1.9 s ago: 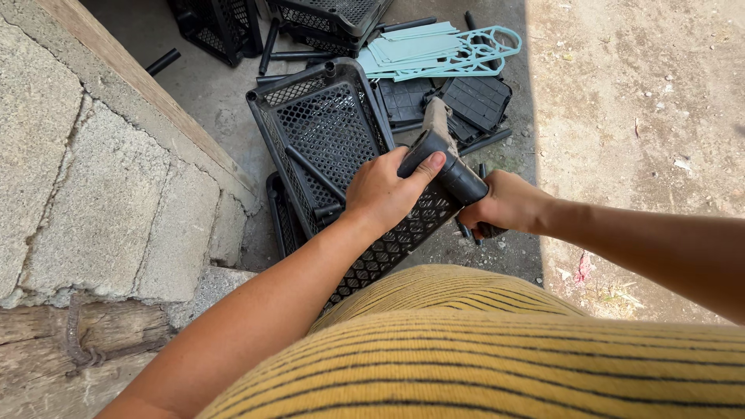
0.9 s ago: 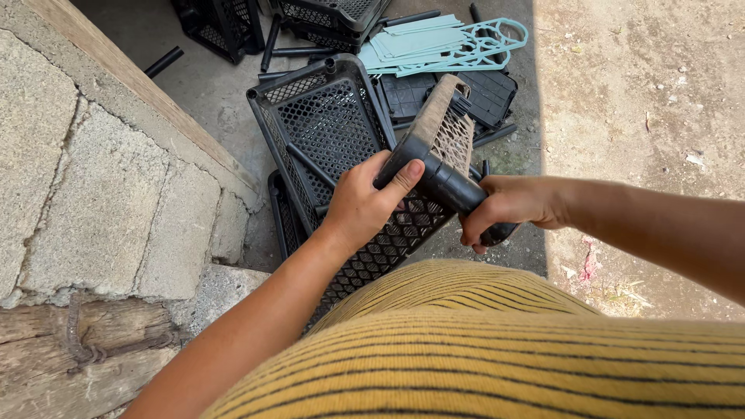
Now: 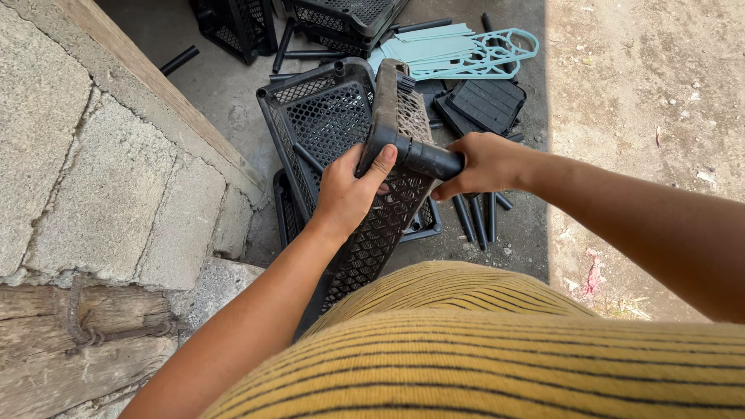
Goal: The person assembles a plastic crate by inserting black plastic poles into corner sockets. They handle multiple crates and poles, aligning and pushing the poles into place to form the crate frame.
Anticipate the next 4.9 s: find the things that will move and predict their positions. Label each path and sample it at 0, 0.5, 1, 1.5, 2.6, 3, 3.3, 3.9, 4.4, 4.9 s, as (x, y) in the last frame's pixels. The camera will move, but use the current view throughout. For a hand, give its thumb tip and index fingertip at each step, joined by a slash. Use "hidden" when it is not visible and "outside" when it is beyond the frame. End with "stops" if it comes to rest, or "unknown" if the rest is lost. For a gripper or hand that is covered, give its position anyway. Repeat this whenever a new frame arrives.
dusty black mesh crate tray: (384, 204) (388, 205) (384, 211) (388, 206) (386, 195) (411, 140) (413, 146) (402, 166) (391, 133) (403, 157)
black flared plastic leg: (448, 165) (453, 182) (450, 173) (464, 193) (453, 146) (456, 162) (453, 162) (458, 156) (455, 165) (440, 124)
left hand: (393, 147)/(392, 162) (404, 150)/(390, 173) (412, 147)/(388, 171) (400, 151)/(399, 165) (390, 127)/(393, 146) (391, 150)/(400, 161) (390, 153)/(399, 166) (403, 150)/(400, 166) (402, 133)/(398, 155) (373, 101)/(388, 130)
right hand: (439, 203)/(449, 184) (452, 216)/(456, 214) (437, 195)/(449, 180) (453, 217)/(453, 229) (447, 183)/(451, 173) (460, 194)/(462, 190) (452, 186)/(460, 173) (475, 109)/(469, 157) (461, 142)/(460, 170) (464, 88)/(465, 101)

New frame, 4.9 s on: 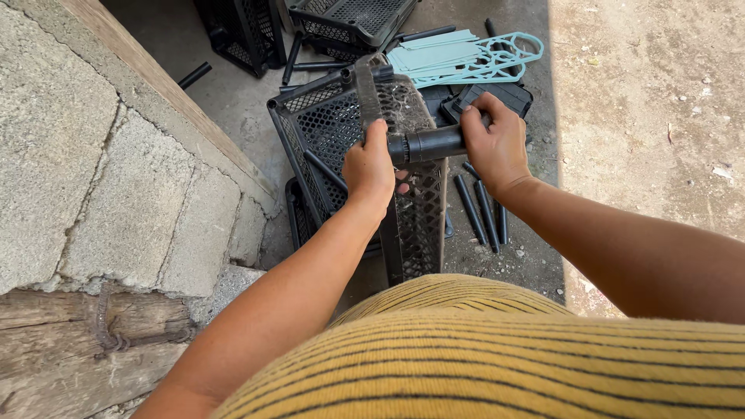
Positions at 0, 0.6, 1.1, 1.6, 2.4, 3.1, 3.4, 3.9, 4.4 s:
dusty black mesh crate tray: (410, 175) (431, 180) (416, 184) (415, 182) (412, 181) (407, 176) stops
black flared plastic leg: (445, 142) (485, 165) (458, 163) (474, 159) (454, 153) (456, 152) (445, 149) (452, 154) (449, 162)
left hand: (381, 122)/(395, 148) (436, 145)/(429, 163) (412, 146)/(412, 164) (418, 145)/(410, 163) (398, 136)/(406, 155) (396, 137)/(402, 153) (387, 133)/(397, 154) (389, 136)/(399, 154) (390, 139)/(398, 157)
right hand: (467, 108)/(469, 120) (497, 198)/(501, 187) (469, 183)/(471, 157) (485, 106)/(496, 165) (471, 128)/(478, 137) (476, 124)/(473, 160) (470, 145)/(464, 140) (478, 101)/(467, 154) (465, 144)/(469, 166)

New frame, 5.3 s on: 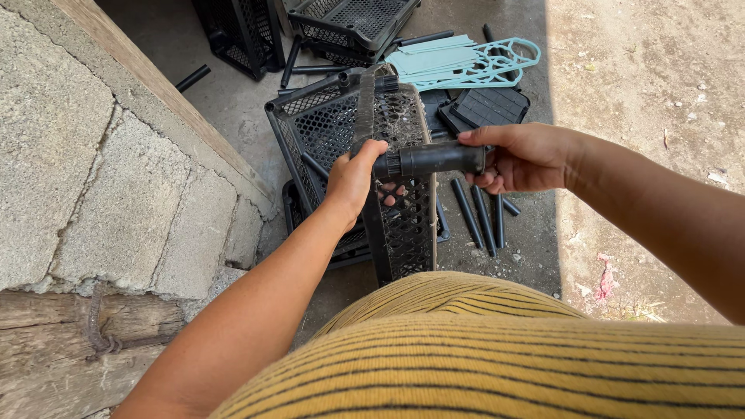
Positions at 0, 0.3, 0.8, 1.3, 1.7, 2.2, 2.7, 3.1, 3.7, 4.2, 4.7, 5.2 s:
dusty black mesh crate tray: (396, 180) (395, 184) (392, 179) (338, 179) (339, 169) (452, 209) (422, 224) (385, 200) (374, 139) (370, 119) (341, 71) (353, 56)
black flared plastic leg: (445, 158) (446, 149) (435, 136) (465, 184) hidden hidden hidden hidden hidden hidden hidden hidden
left hand: (380, 141)/(392, 163) (376, 141)/(390, 163) (375, 142)/(387, 160) (311, 130)/(329, 145) (327, 131)/(336, 138) (410, 233)/(407, 216) (369, 242)/(368, 218) (327, 184)/(322, 159) (233, 76)/(224, 73) (304, 89)/(297, 28) (291, 129)/(306, 115) (282, 103)/(292, 91)
right hand: (460, 137)/(463, 156) (469, 177)/(460, 128) (435, 158)/(437, 156) (463, 186)/(460, 190) (439, 163)/(431, 160) (470, 214)/(433, 174) (434, 237)/(427, 205) (385, 209)/(388, 175) (359, 138)/(369, 109) (348, 104)/(342, 94) (332, 118)/(319, 80) (379, 109)/(383, 93)

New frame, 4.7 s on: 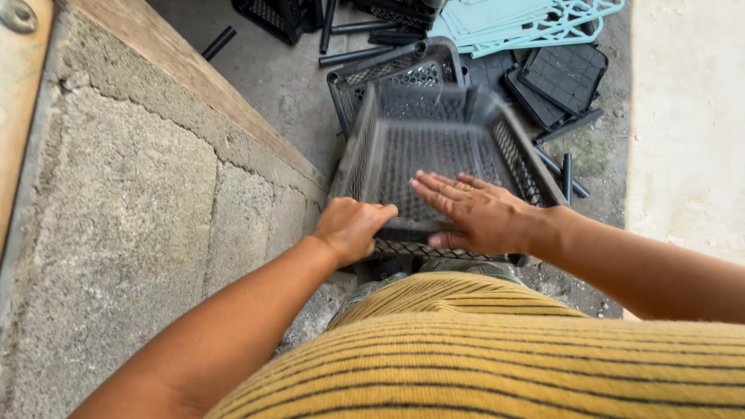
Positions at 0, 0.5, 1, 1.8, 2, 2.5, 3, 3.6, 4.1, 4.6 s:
dusty black mesh crate tray: (436, 169) (455, 154) (453, 145) (450, 154) (449, 154) (457, 130) (464, 128) (495, 129) (488, 137) (560, 126)
left hand: (370, 236)/(388, 217) (366, 222)/(381, 214) (353, 211)/(370, 202) (357, 217)/(370, 207) (358, 218)/(368, 208) (360, 215)/(371, 206) (362, 210)/(376, 196) (391, 162)/(406, 152) (423, 83)/(451, 52) (427, 65)/(417, 60)
right hand: (432, 247)/(410, 186) (480, 208)/(479, 175) (479, 194)/(482, 175) (483, 195)/(486, 181) (487, 195)/(491, 181) (488, 198)/(483, 176) (481, 194)/(481, 179) (461, 223)/(473, 194) (475, 146)/(482, 138) (515, 105)/(529, 109)

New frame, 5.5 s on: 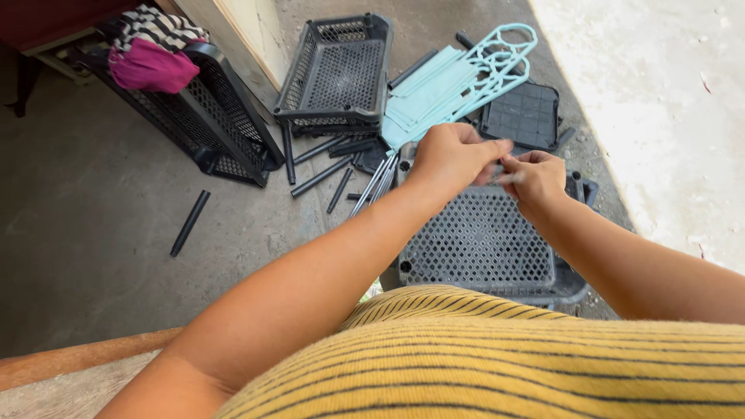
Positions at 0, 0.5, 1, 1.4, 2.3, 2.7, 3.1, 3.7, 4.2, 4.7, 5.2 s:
left hand: (494, 148)/(483, 159) (457, 155)/(454, 146) (396, 112)/(407, 74) (360, 108)/(390, 57) (358, 95)/(384, 41) (342, 81)/(342, 77) outside/(311, 22) outside (232, 49)/(255, 1) (230, 63)/(257, 19) (235, 69)/(256, 30)
right hand: (498, 152)/(506, 161) (487, 145)/(486, 152) (443, 113)/(481, 110) (390, 110)/(455, 86) (405, 162)/(465, 166) (426, 151)/(429, 169) (450, 165)/(445, 158) (383, 167)/(399, 157) (274, 104)/(329, 80) (271, 95)/(316, 56) (288, 109)/(324, 64)

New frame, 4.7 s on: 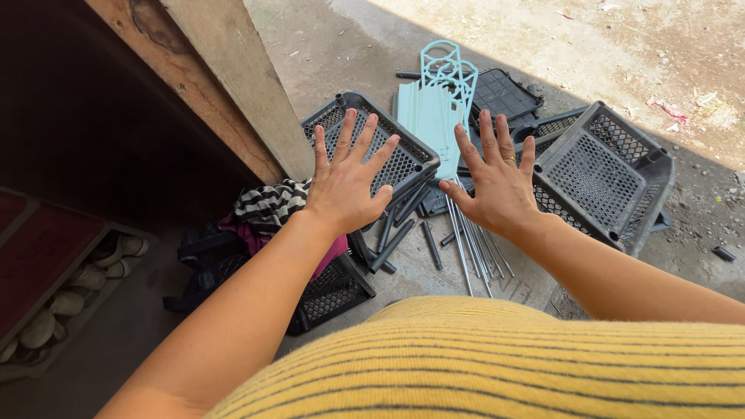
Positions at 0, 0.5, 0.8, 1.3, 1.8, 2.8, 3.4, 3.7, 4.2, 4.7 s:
striped and magenta cloth bundle: (277, 218) (277, 218) (277, 218) (282, 223) (416, 180) (476, 194) (478, 219) (463, 212) (477, 219) (419, 211)
black mesh crate tray: (300, 293) (300, 293) (300, 293) (300, 293) (300, 293) (274, 291) (269, 354) (236, 413) (193, 378) (214, 339)
left hand: (386, 190)/(393, 136) (383, 194)/(382, 149) (353, 212)/(362, 200) (302, 246)/(285, 228) (388, 157)/(393, 156) (305, 263)/(294, 247) (324, 347)/(314, 323) (293, 387)/(287, 360) (177, 403)/(179, 386) (132, 379)/(106, 385)
right hand: (441, 186)/(459, 128) (441, 191)/(452, 133) (436, 189)/(440, 183) (415, 187)/(416, 194) (413, 165)/(397, 179) (445, 174)/(429, 171) (456, 243)/(450, 236) (446, 240)/(440, 234) (446, 235)/(439, 231) (402, 225)/(394, 220)

